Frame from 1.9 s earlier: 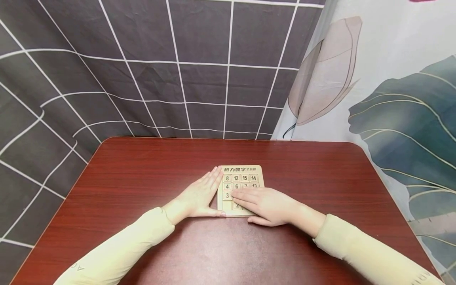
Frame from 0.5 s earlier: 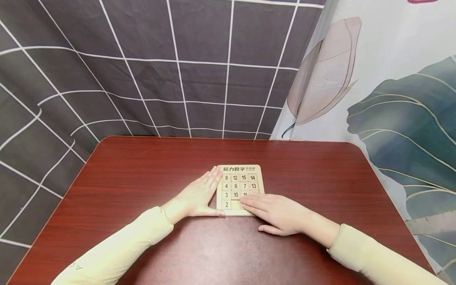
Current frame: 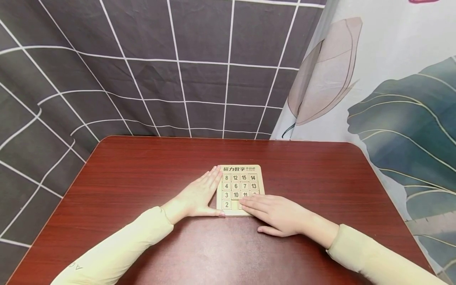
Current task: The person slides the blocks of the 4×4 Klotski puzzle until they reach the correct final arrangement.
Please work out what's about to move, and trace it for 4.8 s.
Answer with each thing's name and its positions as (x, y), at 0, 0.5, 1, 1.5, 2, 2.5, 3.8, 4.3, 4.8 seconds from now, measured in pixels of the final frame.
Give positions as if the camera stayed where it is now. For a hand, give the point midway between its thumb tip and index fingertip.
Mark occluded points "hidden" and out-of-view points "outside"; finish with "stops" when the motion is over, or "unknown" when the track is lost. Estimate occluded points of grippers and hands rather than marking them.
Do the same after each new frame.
number 9 tile: (254, 195) (254, 195) (254, 195) (254, 195) (254, 195) (255, 195) (257, 204) stops
number 13 tile: (254, 186) (254, 186) (254, 186) (254, 186) (254, 186) (254, 186) (254, 186) (256, 195) (256, 195)
right hand: (252, 219) (246, 218) (264, 217) (262, 218) (259, 216) (265, 210) (263, 198) (266, 209) (267, 196)

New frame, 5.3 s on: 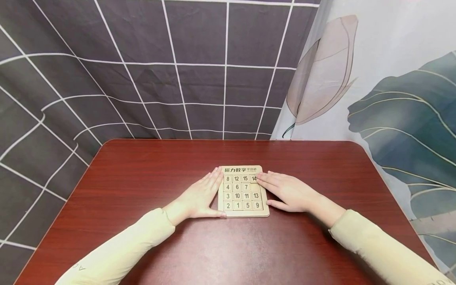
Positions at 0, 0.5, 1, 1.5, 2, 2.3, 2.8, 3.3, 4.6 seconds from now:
right hand: (265, 192) (265, 201) (260, 194) (254, 189) (260, 190) (250, 190) (244, 190) (253, 189) (237, 189)

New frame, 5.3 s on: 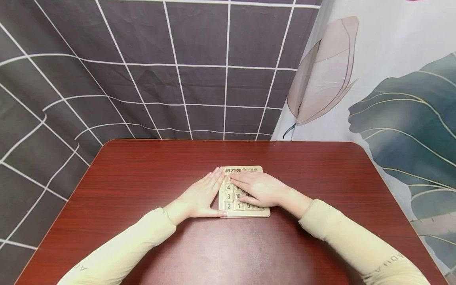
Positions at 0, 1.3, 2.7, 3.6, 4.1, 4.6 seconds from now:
number 2 tile: (229, 206) (229, 206) (229, 206) (229, 204) (228, 196) (228, 196)
right hand: (237, 190) (237, 193) (235, 198) (237, 210) (236, 202) (246, 215)

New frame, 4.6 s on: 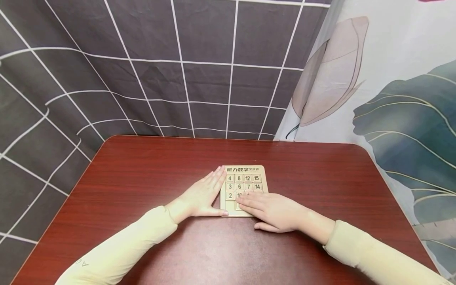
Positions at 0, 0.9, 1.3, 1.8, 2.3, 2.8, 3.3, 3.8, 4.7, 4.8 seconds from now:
number 1 tile: (240, 205) (231, 205) stops
number 5 tile: hidden hidden (250, 205) (243, 205) stops
number 9 tile: hidden hidden hidden hidden hidden (259, 205) (252, 205) stops
number 13 tile: hidden hidden hidden hidden hidden (258, 195) (258, 195) (259, 196) (260, 205) (260, 205)
right hand: (248, 215) (242, 217) (260, 217) (254, 220) (257, 219) (270, 219) (263, 220) (264, 216) (269, 222) (269, 220)

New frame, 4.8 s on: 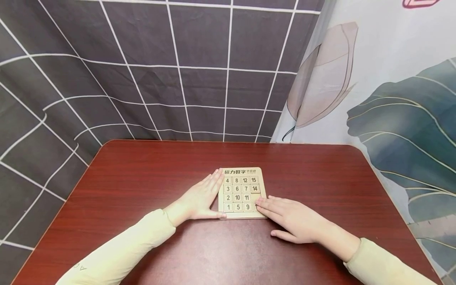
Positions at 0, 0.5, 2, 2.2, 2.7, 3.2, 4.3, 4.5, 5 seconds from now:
number 14 tile: (255, 188) (255, 189) (256, 198) stops
number 15 tile: (254, 180) (254, 180) (254, 182) (255, 187) (255, 189) hidden hidden hidden hidden
number 8 tile: (237, 180) (237, 180) (237, 180) (237, 180) (237, 180) (237, 180) (238, 181) (238, 181) (246, 181)
right hand: (267, 221) (263, 203) (263, 194) (264, 199) (262, 196) (251, 192) (246, 191) (243, 191) (253, 190)

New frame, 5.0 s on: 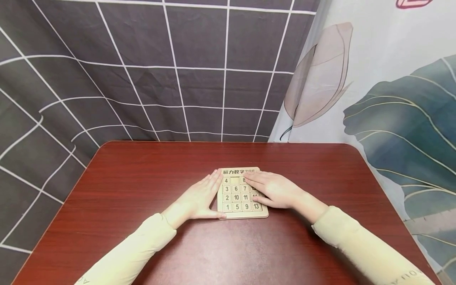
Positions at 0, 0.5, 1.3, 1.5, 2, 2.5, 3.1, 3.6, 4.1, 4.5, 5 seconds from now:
number 4 tile: (226, 180) (226, 180) (236, 180) stops
right hand: (251, 190) (240, 190) (243, 191) (241, 193) (235, 196) (234, 192) (235, 205) (235, 204) (236, 216) (235, 206) (243, 214)

